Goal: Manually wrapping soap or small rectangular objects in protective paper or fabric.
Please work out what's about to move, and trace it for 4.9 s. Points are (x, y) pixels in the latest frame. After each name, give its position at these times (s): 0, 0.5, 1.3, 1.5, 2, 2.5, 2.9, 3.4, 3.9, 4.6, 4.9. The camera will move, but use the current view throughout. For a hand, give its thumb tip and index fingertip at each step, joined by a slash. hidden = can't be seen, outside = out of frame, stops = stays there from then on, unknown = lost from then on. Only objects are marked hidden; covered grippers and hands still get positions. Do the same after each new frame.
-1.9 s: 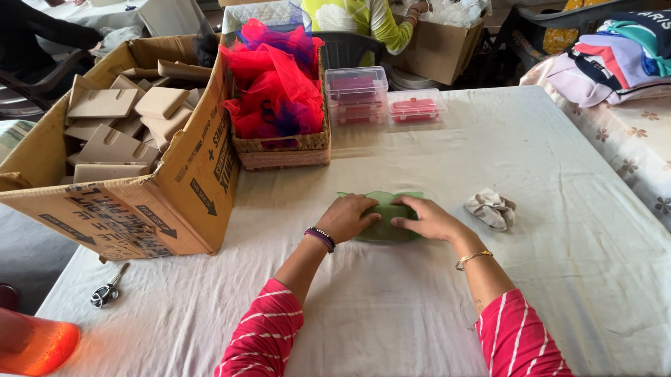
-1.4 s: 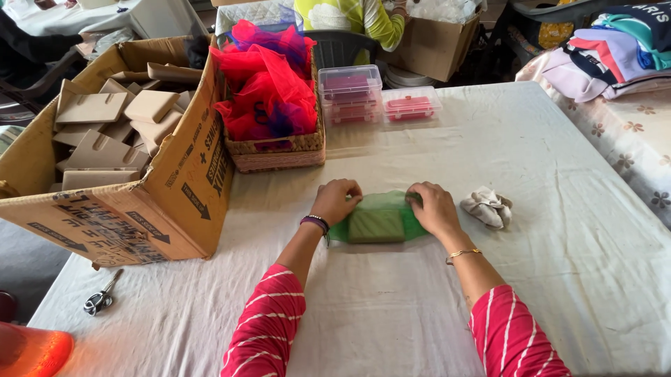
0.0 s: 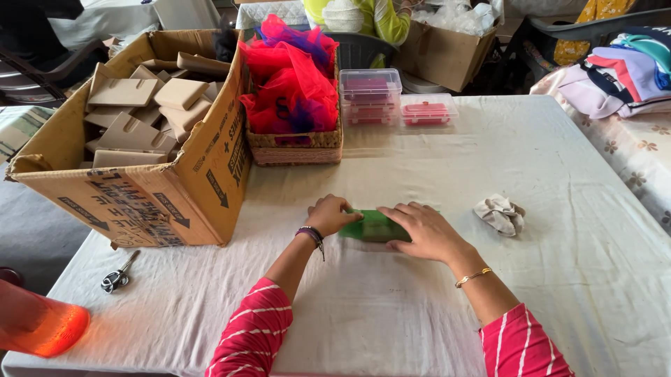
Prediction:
green mesh-wrapped block: (375, 226) (380, 226) (394, 226) (394, 226) (396, 226) (400, 226) (399, 230) (392, 226) (392, 227) (394, 230) (391, 209)
left hand: (360, 218)/(348, 214) (362, 214)/(358, 202) (378, 225)/(376, 211) (377, 223)/(367, 204) (381, 227)/(393, 205) (375, 234)/(408, 224) (380, 237)/(409, 231) (386, 229)/(370, 194) (373, 217)/(376, 205) (364, 246)/(381, 220) (376, 214)/(377, 199)
right hand: (389, 244)/(385, 217) (390, 246)/(371, 227) (423, 226)/(422, 207) (426, 230)/(429, 212) (413, 219)/(416, 218) (437, 206)/(438, 202) (417, 212)/(416, 207) (402, 224)/(409, 204) (407, 221)/(403, 216) (417, 247)/(400, 221) (410, 219)/(403, 201)

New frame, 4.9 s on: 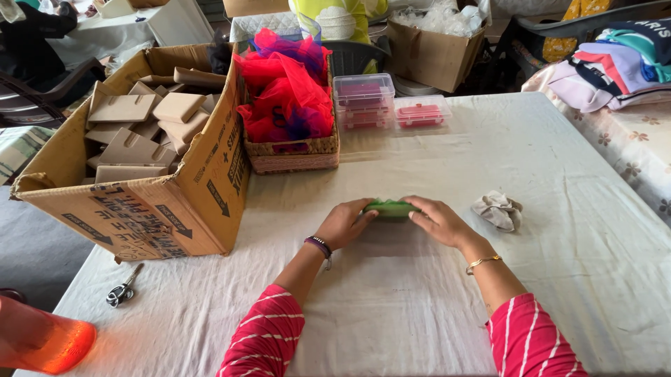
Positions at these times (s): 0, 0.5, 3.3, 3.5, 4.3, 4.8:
green mesh-wrapped block: (391, 209) (360, 216) (304, 214) stops
crumpled white cloth: (497, 210) (497, 210) (497, 210) (497, 210) (497, 210) (469, 186)
empty clear plastic box: hidden hidden hidden hidden (401, 195) (382, 181)
left hand: (377, 215)/(376, 201) (355, 209)/(356, 203) (434, 279)/(437, 246) (436, 279)/(439, 245) (383, 197)/(363, 169) (369, 196)/(341, 168)
right hand: (410, 218)/(402, 201) (369, 224)/(365, 211) unknown

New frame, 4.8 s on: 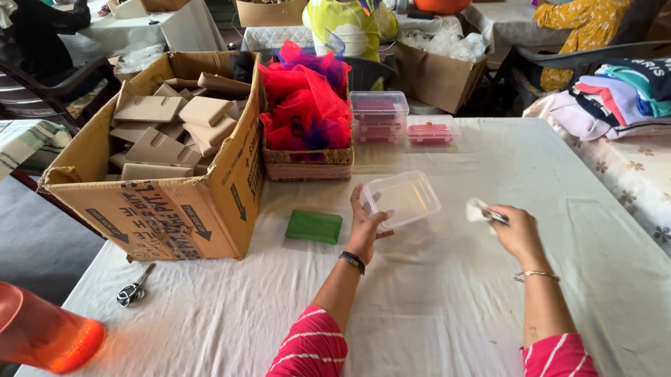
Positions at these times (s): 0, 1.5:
crumpled white cloth: (483, 212) (385, 202)
empty clear plastic box: (401, 200) (412, 210)
left hand: (388, 214)/(359, 184) (381, 205)/(376, 192)
right hand: (488, 220)/(486, 205) (397, 220)/(389, 202)

